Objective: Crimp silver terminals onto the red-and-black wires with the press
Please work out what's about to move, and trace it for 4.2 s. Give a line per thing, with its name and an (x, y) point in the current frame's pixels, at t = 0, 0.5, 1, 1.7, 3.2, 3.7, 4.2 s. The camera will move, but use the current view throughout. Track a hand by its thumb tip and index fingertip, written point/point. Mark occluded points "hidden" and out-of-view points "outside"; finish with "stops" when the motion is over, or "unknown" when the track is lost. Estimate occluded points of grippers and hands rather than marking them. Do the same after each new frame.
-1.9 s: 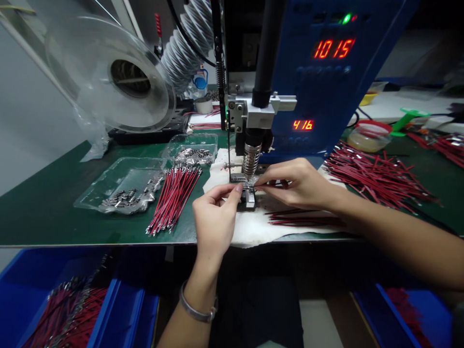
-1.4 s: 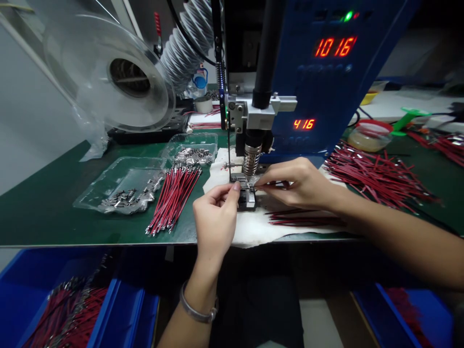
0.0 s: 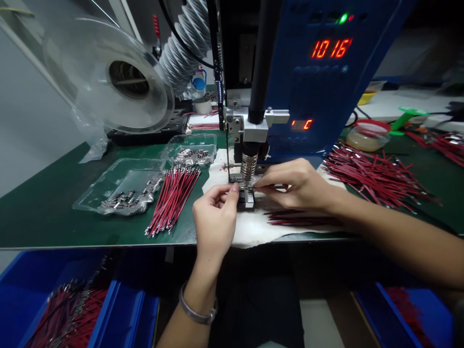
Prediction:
red-and-black wire pair: (270, 189) (266, 190) (257, 214) (260, 214) hidden hidden hidden
silver terminal: (239, 188) (231, 191) (244, 219) (248, 218) hidden hidden hidden
left hand: (241, 185)/(239, 191) (232, 192)/(233, 196) (275, 215)/(283, 234) (279, 212)/(290, 229) unknown
right hand: (264, 189)/(257, 191) (266, 192)/(259, 193) (270, 220)/(264, 220) (271, 217)/(270, 222) (282, 212)/(277, 215) (280, 211)/(274, 214) (280, 208)/(274, 213)

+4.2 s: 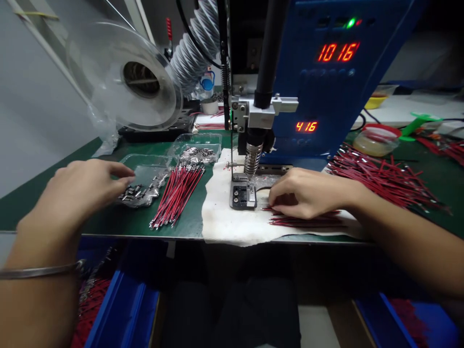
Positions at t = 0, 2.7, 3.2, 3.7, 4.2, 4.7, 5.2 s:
red-and-black wire pair: (277, 209) (273, 191) (274, 195) (272, 193) (271, 185) stops
left hand: (141, 177)/(133, 178) (283, 327)/(253, 296) unknown
right hand: (282, 208)/(274, 212) (269, 197)/(263, 198) (268, 199)/(263, 201) (268, 199)/(264, 200) (265, 189)/(261, 190) stops

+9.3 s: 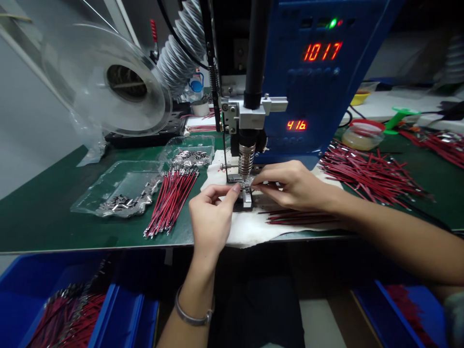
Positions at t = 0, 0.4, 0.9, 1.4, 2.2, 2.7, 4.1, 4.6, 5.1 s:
red-and-black wire pair: (266, 187) (267, 187) (267, 187) (267, 187) (266, 188) (261, 210) hidden hidden hidden
silver terminal: (240, 187) (239, 186) (237, 186) (237, 186) (235, 189) (247, 214) hidden hidden hidden
left hand: (241, 186)/(236, 191) (239, 185)/(237, 189) (239, 184)/(237, 190) (238, 185)/(236, 191) (235, 187)/(237, 192) (256, 215)/(260, 216) unknown
right hand: (259, 189)/(253, 189) (261, 188)/(255, 189) (260, 188)/(255, 190) (260, 189)/(255, 191) (261, 189)/(255, 191) (266, 201)/(261, 202) (276, 214)/(275, 214) stops

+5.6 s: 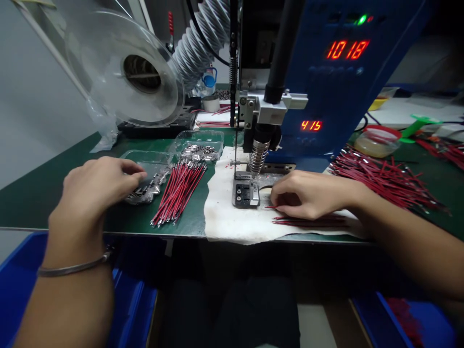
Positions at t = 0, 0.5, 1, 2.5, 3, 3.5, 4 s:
red-and-black wire pair: (278, 207) (276, 193) (273, 182) stops
silver terminal: hidden (146, 174) (239, 169) (249, 180) stops
left hand: (153, 173)/(143, 176) (153, 169)/(144, 175) (241, 169)/(236, 174) (250, 181)/(246, 182) stops
right hand: (284, 210)/(278, 212) (276, 196)/(271, 197) (268, 185)/(264, 185) (265, 184)/(263, 184) stops

